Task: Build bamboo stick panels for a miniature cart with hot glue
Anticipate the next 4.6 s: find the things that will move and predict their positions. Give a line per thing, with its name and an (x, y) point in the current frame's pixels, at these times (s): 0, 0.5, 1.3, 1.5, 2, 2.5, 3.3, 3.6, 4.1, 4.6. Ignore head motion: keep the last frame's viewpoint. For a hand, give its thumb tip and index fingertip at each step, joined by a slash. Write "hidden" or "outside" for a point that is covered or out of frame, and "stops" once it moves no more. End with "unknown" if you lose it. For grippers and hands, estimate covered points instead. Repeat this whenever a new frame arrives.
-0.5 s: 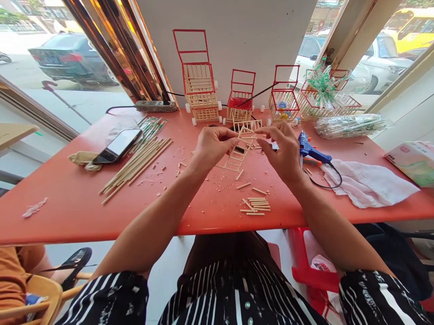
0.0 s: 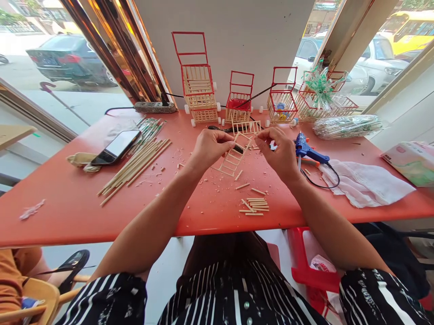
ladder-shaped bamboo panel: (233, 156) (225, 161) (222, 161) stops
short bamboo stick: (243, 186) (243, 186) (243, 186) (242, 187) (245, 178) (242, 168) (246, 178) stops
left hand: (234, 144)/(236, 144) (227, 151)/(228, 152) (221, 151)/(225, 150) (221, 151)/(225, 151) (219, 151)/(224, 150) stops
right hand: (255, 138)/(257, 142) (254, 139)/(258, 143) (243, 183)/(244, 184) (241, 186)/(242, 186) (245, 180)/(247, 182) (239, 171)/(248, 176) (250, 180)/(256, 183) (259, 184)/(264, 189) stops

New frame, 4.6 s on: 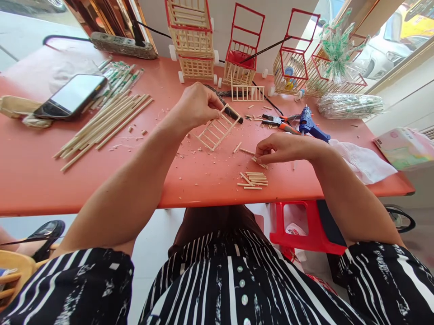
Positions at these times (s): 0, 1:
short bamboo stick: (260, 163) (254, 141)
right hand: (258, 161)/(264, 165) (251, 141)/(257, 144)

